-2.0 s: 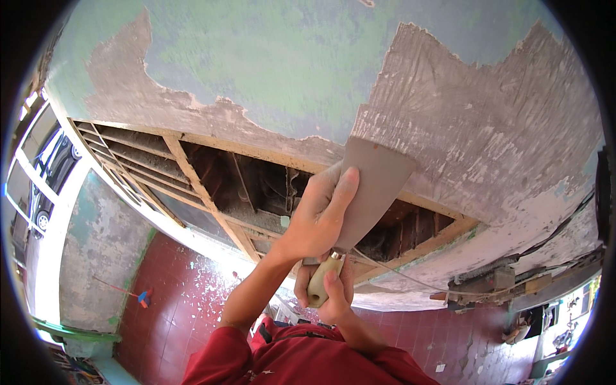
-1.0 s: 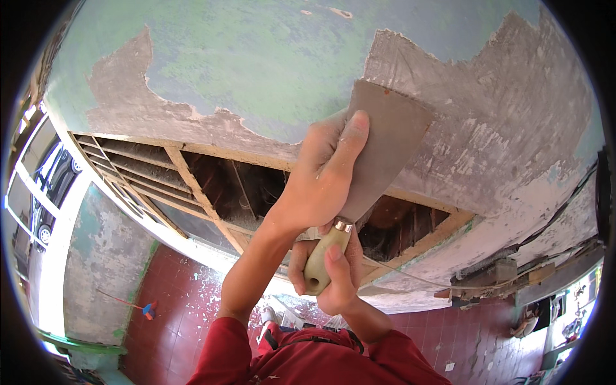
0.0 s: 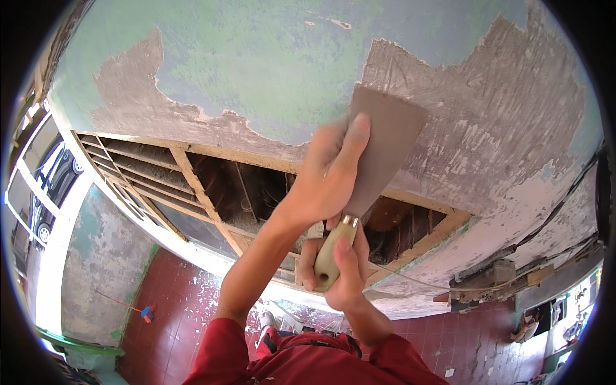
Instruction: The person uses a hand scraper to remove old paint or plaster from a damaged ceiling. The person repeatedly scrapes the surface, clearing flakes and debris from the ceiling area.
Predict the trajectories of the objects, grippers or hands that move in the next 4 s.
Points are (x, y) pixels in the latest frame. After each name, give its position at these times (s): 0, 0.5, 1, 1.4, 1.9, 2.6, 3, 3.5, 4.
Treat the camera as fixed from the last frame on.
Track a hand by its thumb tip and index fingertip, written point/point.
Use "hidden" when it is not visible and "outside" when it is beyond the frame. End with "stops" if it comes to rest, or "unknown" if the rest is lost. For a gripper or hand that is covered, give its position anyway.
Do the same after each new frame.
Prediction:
metal scraper with pale green handle: (369, 181) (371, 164) (365, 185) (368, 181) (372, 153) (374, 154) (372, 149) (371, 165) (375, 147)
left hand: (362, 112)/(373, 146) (363, 93)/(376, 131) (360, 113)/(371, 145) (363, 107)/(375, 139) (365, 77)/(379, 120) (365, 73)/(375, 123) (365, 69)/(375, 115) (370, 70)/(382, 113) (366, 61)/(374, 110)
right hand: (347, 238)/(324, 223) (347, 224)/(320, 210) (342, 238)/(319, 225) (346, 236)/(319, 222) (343, 214)/(322, 199) (348, 210)/(316, 192) (344, 204)/(317, 189) (349, 215)/(317, 200) (343, 201)/(321, 191)

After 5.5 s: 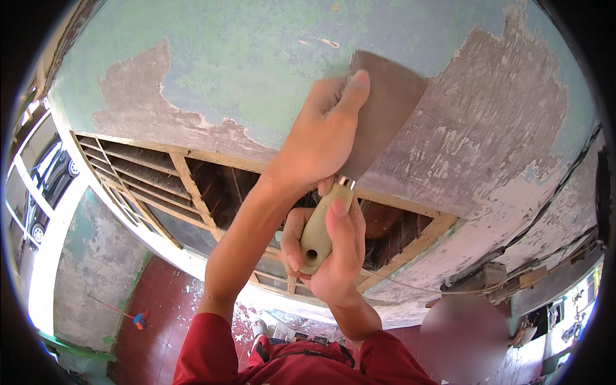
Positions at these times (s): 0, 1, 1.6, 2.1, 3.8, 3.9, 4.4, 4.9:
metal scraper with pale green handle: (365, 146) (349, 168) (320, 291) (282, 296) (500, 136) (500, 123) (483, 166) (415, 184)
left hand: (360, 71)/(367, 115) (343, 100)/(343, 132) (230, 308)/(230, 309) (265, 302)/(248, 283) (325, 308)/(338, 304) (327, 308)/(340, 303) (329, 295)/(335, 290) (426, 165)/(456, 142)
right hand: (338, 197)/(315, 194) (326, 223)/(306, 211) (329, 322)/(330, 315) (297, 319)/(295, 307) (501, 176)/(518, 135) (499, 165)/(516, 122) (474, 207)/(497, 166) (411, 225)/(432, 179)

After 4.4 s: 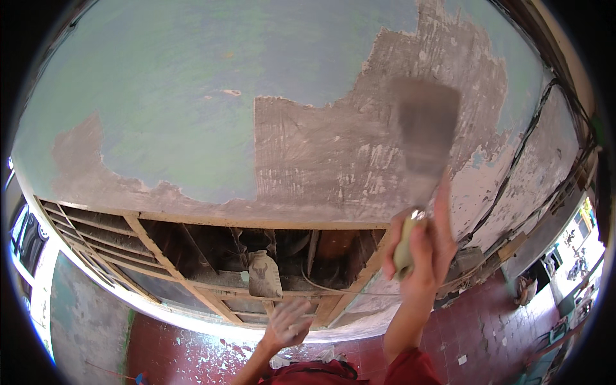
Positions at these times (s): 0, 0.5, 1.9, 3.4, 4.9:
metal scraper with pale green handle: (423, 173) (354, 208) (353, 211) (361, 212) (369, 204)
left hand: (308, 322)/(311, 317) (362, 187)/(388, 157) (357, 169)/(379, 138) (359, 166)/(376, 126) (364, 158)/(380, 122)
right hand: (419, 218)/(440, 168) (356, 250)/(373, 197) (331, 268)/(332, 263) (317, 285)/(340, 276) (317, 282)/(349, 273)

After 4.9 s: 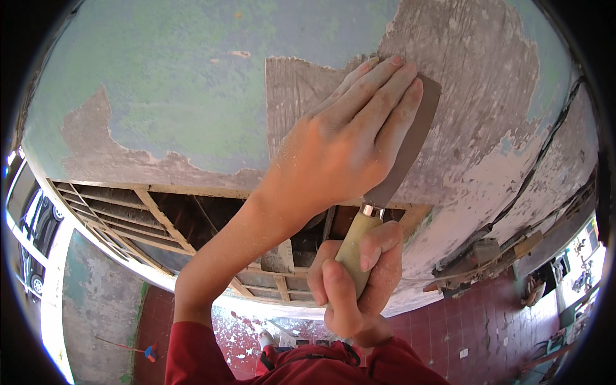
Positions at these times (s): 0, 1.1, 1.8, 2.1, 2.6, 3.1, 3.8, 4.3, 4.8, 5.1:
metal scraper with pale green handle: (387, 180) (389, 177) (395, 169) (397, 165) (403, 156) (408, 149) (412, 149) (417, 154) (409, 168) (415, 144)
left hand: (384, 129)/(402, 90) (388, 125)/(412, 87) (391, 119)/(419, 81) (394, 114)/(418, 79) (396, 107)/(421, 69) (403, 98)/(426, 59) (410, 94)/(432, 59) (415, 102)/(435, 64) (404, 109)/(426, 73) (410, 92)/(431, 58)
right hand: (324, 265)/(361, 257) (329, 259)/(360, 254) (334, 252)/(368, 242) (338, 247)/(371, 239) (345, 240)/(378, 233) (351, 232)/(385, 229) (349, 232)/(386, 227) (365, 245)/(398, 226) (357, 260)/(387, 241) (363, 238)/(394, 223)

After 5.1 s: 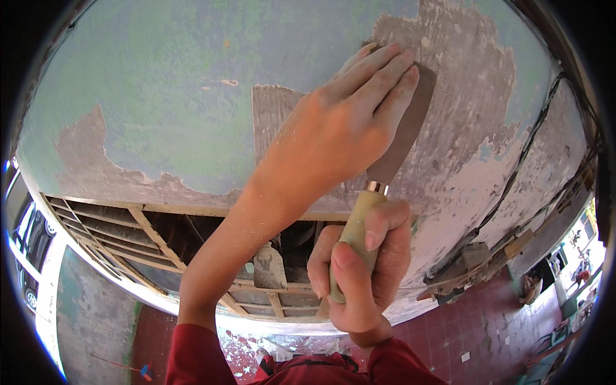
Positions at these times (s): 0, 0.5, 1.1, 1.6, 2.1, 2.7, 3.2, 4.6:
metal scraper with pale green handle: (388, 162) (392, 164) (393, 151) (397, 141) (396, 150) (398, 145) (399, 131) (316, 267)
left hand: (384, 112)/(404, 77) (385, 107)/(408, 73) (387, 94)/(410, 60) (391, 94)/(414, 59) (383, 92)/(424, 60) (389, 90)/(412, 55) (389, 79)/(426, 43) (175, 236)/(151, 216)
right hand: (342, 249)/(372, 235) (346, 240)/(372, 239) (350, 226)/(375, 220) (360, 217)/(390, 208) (357, 227)/(380, 220) (364, 220)/(393, 211) (359, 208)/(383, 201) (337, 323)/(341, 317)

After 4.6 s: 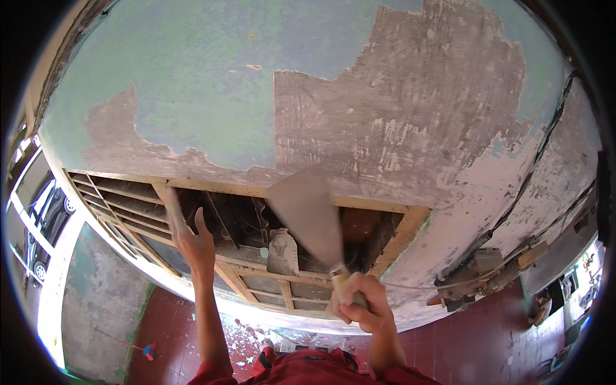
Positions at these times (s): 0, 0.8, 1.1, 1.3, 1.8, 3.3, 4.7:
metal scraper with pale green handle: (326, 247) (369, 180) (370, 173) (367, 183) (367, 172) (371, 181) (386, 148)
left hand: (196, 210)/(176, 188) (373, 137)/(387, 100) (372, 130)/(387, 93) (371, 140)/(385, 103) (371, 126)/(389, 90) (379, 133)/(392, 102) (393, 100)/(405, 67)
right hand: (341, 305)/(346, 300) (332, 252)/(343, 235) (332, 249)/(347, 233) (329, 251)/(342, 241) (326, 245)/(340, 236) (331, 255)/(346, 241) (347, 221)/(358, 217)

